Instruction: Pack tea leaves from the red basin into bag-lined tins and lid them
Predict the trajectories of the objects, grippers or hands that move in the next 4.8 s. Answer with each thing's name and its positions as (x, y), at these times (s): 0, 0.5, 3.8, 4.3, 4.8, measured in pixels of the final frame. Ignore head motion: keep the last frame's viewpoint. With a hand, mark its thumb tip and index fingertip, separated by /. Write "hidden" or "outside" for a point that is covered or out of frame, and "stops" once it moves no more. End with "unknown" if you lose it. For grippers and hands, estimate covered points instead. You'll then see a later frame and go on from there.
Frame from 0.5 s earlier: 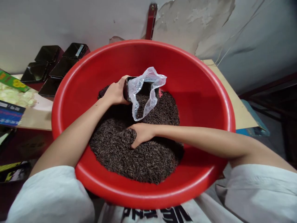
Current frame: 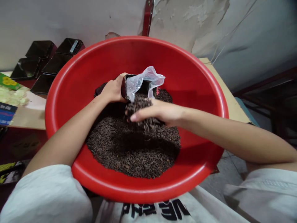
translucent plastic liner bag: (144, 83) (139, 86) hidden (143, 87) (135, 85)
right hand: (129, 120)/(128, 118) (139, 69)/(141, 73) unknown

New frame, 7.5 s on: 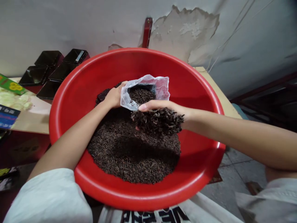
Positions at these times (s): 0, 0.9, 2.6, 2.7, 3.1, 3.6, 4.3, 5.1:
translucent plastic liner bag: (145, 92) (143, 88) (146, 93) (146, 93) (140, 92) (139, 84) (133, 73) (140, 80)
left hand: (129, 101)/(129, 84) (129, 99)/(130, 84) (128, 100)/(129, 83) (128, 101)/(130, 85) (130, 100)/(130, 84) (131, 104)/(127, 84) (134, 103)/(128, 89) (135, 88)/(133, 76)
right hand: (136, 106)/(139, 122) (133, 111)/(131, 106) (136, 125)/(136, 129) unknown

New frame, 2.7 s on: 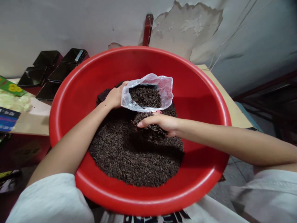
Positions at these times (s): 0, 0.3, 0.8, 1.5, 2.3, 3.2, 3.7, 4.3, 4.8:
dark red rectangular tea tin: (142, 96) (137, 95) (140, 93) (137, 90) (139, 94) (143, 96) (142, 99) (144, 103) (145, 99)
translucent plastic liner bag: (148, 93) (141, 91) (140, 84) (133, 72) (141, 80) (146, 81) (144, 82) (140, 83) (144, 83)
left hand: (129, 101)/(130, 84) (131, 100)/(131, 84) (132, 104)/(128, 83) (135, 103)/(128, 88) (136, 88)/(134, 75) (141, 66)/(138, 67) (148, 53)/(149, 46) (153, 103)/(147, 101) (120, 80)/(124, 66)

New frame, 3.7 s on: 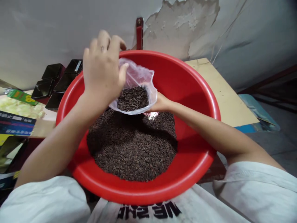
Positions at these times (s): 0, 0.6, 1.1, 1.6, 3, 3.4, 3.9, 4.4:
dark red rectangular tea tin: (134, 103) (137, 106) (136, 103) (136, 103) (142, 104) (132, 104) (136, 107) (134, 106)
translucent plastic liner bag: (135, 88) (131, 88) (134, 89) (140, 94) (144, 92) (130, 96) (134, 100) (132, 98)
left hand: (128, 67)/(130, 60) (143, 107)/(140, 104) (110, 90)/(112, 78) (133, 106)/(130, 96) (140, 107)/(143, 91) (128, 110)/(130, 94) (133, 106)/(136, 98) (135, 102)/(129, 91)
right hand: (142, 113)/(137, 88) (144, 114)/(136, 93) (142, 113)/(138, 87) (140, 95)/(143, 92) (137, 102)/(142, 87) (141, 96)/(138, 100) (136, 100)/(138, 100) (136, 99)/(138, 95)

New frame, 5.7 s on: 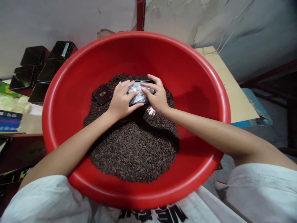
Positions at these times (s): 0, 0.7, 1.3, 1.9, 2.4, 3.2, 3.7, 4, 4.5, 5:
black tin lid with gold markings: (102, 95) (102, 95) (102, 95) (105, 96) (103, 95) (88, 79) hidden (143, 81) (138, 90) (139, 90)
left hand: (141, 103)/(139, 95) (129, 92)/(127, 93) (134, 98)/(135, 92) (110, 89)/(109, 81) (106, 93)/(96, 93) (84, 74)/(90, 74) (146, 104)/(145, 84) (124, 89)/(115, 70) (130, 91)/(127, 83) (132, 81)/(126, 73)
right hand: (140, 88)/(141, 84) (139, 90)/(141, 88) (134, 112)/(131, 88) (131, 106)/(133, 84) (146, 85)/(142, 86) (143, 83)/(141, 76) (130, 118)/(134, 61) (150, 102)/(147, 60) (145, 108)/(140, 77) (148, 108)/(143, 76)

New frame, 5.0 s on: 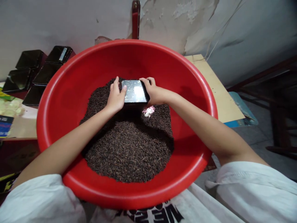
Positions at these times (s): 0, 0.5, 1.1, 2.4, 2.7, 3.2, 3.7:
dark red rectangular tea tin: (135, 103) (137, 102) (137, 105) (136, 102) (141, 101) (141, 101) hidden
black tin lid with gold markings: (135, 91) (137, 91) (136, 96) (135, 91) (140, 91) (143, 94) hidden
left hand: (128, 83)/(122, 76) (139, 85)/(134, 77) (128, 84)/(128, 84) (128, 80)/(129, 80) (138, 108)/(138, 79) (134, 105)/(141, 76) unknown
right hand: (144, 110)/(138, 79) (136, 87)/(137, 80) (141, 82)/(143, 88) (143, 78)/(147, 67) (137, 84)/(138, 76) (144, 106)/(142, 78) unknown

